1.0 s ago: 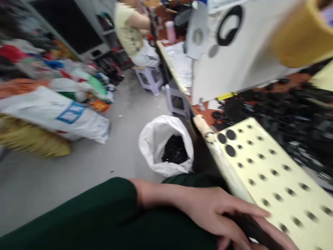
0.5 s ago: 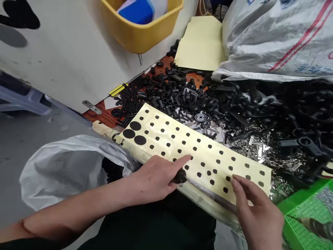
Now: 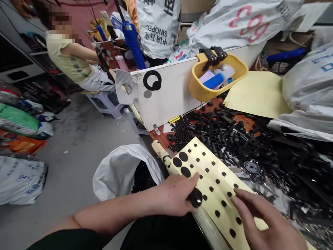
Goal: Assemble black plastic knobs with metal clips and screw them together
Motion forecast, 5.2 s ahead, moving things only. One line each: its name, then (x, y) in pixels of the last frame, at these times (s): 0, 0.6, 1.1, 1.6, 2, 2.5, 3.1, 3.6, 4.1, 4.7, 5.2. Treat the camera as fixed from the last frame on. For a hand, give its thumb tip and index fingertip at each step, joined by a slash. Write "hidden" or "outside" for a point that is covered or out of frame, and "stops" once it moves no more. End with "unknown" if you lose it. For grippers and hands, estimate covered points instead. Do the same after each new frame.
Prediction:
black plastic knob handle: (195, 199) (174, 166) (172, 168) (173, 168) (173, 168) (174, 164) (174, 159) (186, 160) (268, 246) (264, 243) (266, 244)
round black adhesive pad: (183, 156) (183, 156) (183, 156) (182, 156) (181, 155) (181, 160) (178, 165) (219, 183) outside outside outside
yellow backing sheet with black dots: (224, 198) (226, 196) (226, 196) (226, 196) (226, 196) (228, 191) (235, 194) (243, 202) (248, 202) stops
left hand: (197, 212)/(200, 173) (171, 169)/(180, 163) (170, 172)/(180, 162) (169, 172)/(181, 160) (171, 170)/(182, 162) (173, 170)/(182, 161) (166, 163)/(184, 161) (184, 177)/(199, 163) outside/(274, 232) outside/(277, 239) outside/(276, 239)
right hand: (226, 191)/(227, 187) (187, 160)/(188, 160) (187, 159)/(187, 160) (186, 159)/(187, 159) (186, 160)/(186, 160) (185, 162)/(184, 162) (185, 164)/(183, 164) (227, 186)/(229, 185) outside outside outside

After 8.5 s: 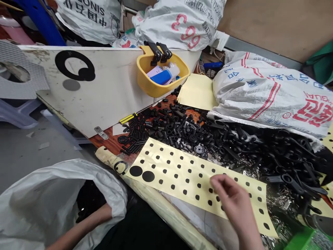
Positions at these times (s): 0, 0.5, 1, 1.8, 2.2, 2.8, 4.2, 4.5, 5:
thin black plastic pin: hidden hidden (224, 160) (230, 182) (244, 181) (233, 203) (226, 220) (224, 219) (221, 221)
black plastic sleeve: hidden hidden hidden hidden hidden (219, 195) (219, 218) (216, 216) (213, 218)
right hand: (212, 179)/(210, 181) (215, 156)/(215, 155) (222, 160)/(223, 161) (236, 184)/(232, 181) (250, 183)/(246, 181) (243, 208)/(239, 206) (234, 225)/(229, 226) (227, 224)/(225, 223) (224, 223)/(221, 222)

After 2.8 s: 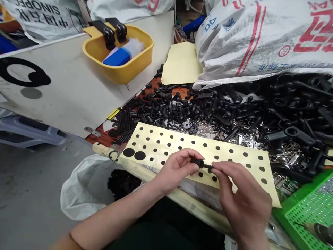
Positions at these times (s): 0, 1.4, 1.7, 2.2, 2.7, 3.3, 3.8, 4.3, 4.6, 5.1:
yellow backing sheet with black dots: (195, 157) (195, 157) (195, 157) (195, 157) (195, 157) (195, 157) (195, 157) (195, 157) (195, 157) (185, 161)
thin black plastic pin: (208, 167) (204, 182) (204, 181) (201, 183) (201, 185) (198, 182) (198, 181) (193, 181) (180, 158) (165, 159)
black plastic sleeve: (197, 162) (197, 181) (197, 179) (194, 181) (195, 183) (192, 179) (191, 179) (187, 178) (173, 157) (161, 156)
left hand: (203, 166)/(201, 159) (200, 187)/(206, 183) (197, 186)/(204, 183) (193, 187)/(201, 185) (192, 185)/(201, 186) (195, 188)/(197, 182) (193, 189)/(191, 180) (190, 187)/(188, 179) (172, 162)/(173, 159) (159, 155)/(162, 161)
right hand: (218, 170)/(212, 168) (211, 186)/(206, 187) (206, 187)/(204, 186) (204, 186)/(201, 186) (201, 187)/(199, 187) (200, 189)/(196, 187) (195, 185)/(196, 186) (191, 182)/(192, 182) (195, 173)/(198, 167) (194, 168)/(195, 165)

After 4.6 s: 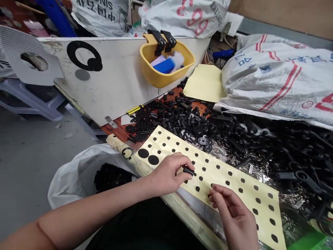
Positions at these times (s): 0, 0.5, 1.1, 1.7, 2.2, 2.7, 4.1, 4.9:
yellow backing sheet with black dots: (203, 175) (195, 176) (198, 171) stops
thin black plastic pin: (194, 174) (177, 170) (181, 171) (185, 171) stops
black plastic sleeve: (188, 170) (174, 166) (176, 168) (179, 171) stops
round black plastic knob cap: hidden hidden hidden hidden (228, 197) (226, 207) (229, 209) (227, 210)
flat metal clip: hidden hidden hidden (236, 164) (248, 210) (239, 218) (236, 221) (237, 218)
left hand: (190, 176)/(192, 173) (175, 165)/(178, 172) (188, 174)/(189, 177) (195, 134)/(203, 133) (230, 193)/(236, 192) (229, 199)/(233, 202) (234, 219)/(237, 208) (233, 206)/(235, 206)
right hand: (213, 194)/(212, 188) (208, 187)/(207, 185) (217, 156)/(212, 157) (239, 162)/(237, 159) (254, 218)/(262, 213) (244, 222)/(248, 218) (238, 231)/(240, 220) (245, 227)/(245, 222)

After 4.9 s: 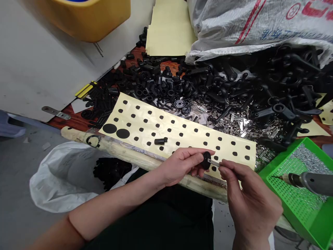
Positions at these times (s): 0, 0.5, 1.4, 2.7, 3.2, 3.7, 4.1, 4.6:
round black plastic knob cap: (206, 160) (203, 164) (205, 172) (209, 166) (209, 164) (209, 166) (208, 167) (207, 162)
flat metal clip: (215, 164) (212, 169) (211, 177) (212, 170) (212, 167) (213, 165) stops
left hand: (209, 156)/(215, 155) (206, 149)/(207, 175) (218, 153)/(208, 176) (215, 170)/(215, 162) (214, 169)/(213, 160) (215, 169)/(214, 161) (216, 169)/(214, 161) (214, 163)/(211, 157)
right hand: (223, 168)/(223, 165) (221, 176)/(217, 172) (218, 177)/(216, 175) (214, 173)/(214, 168) (213, 172)/(215, 166) (218, 170)/(215, 165) (221, 175)/(211, 168) (214, 169)/(216, 164)

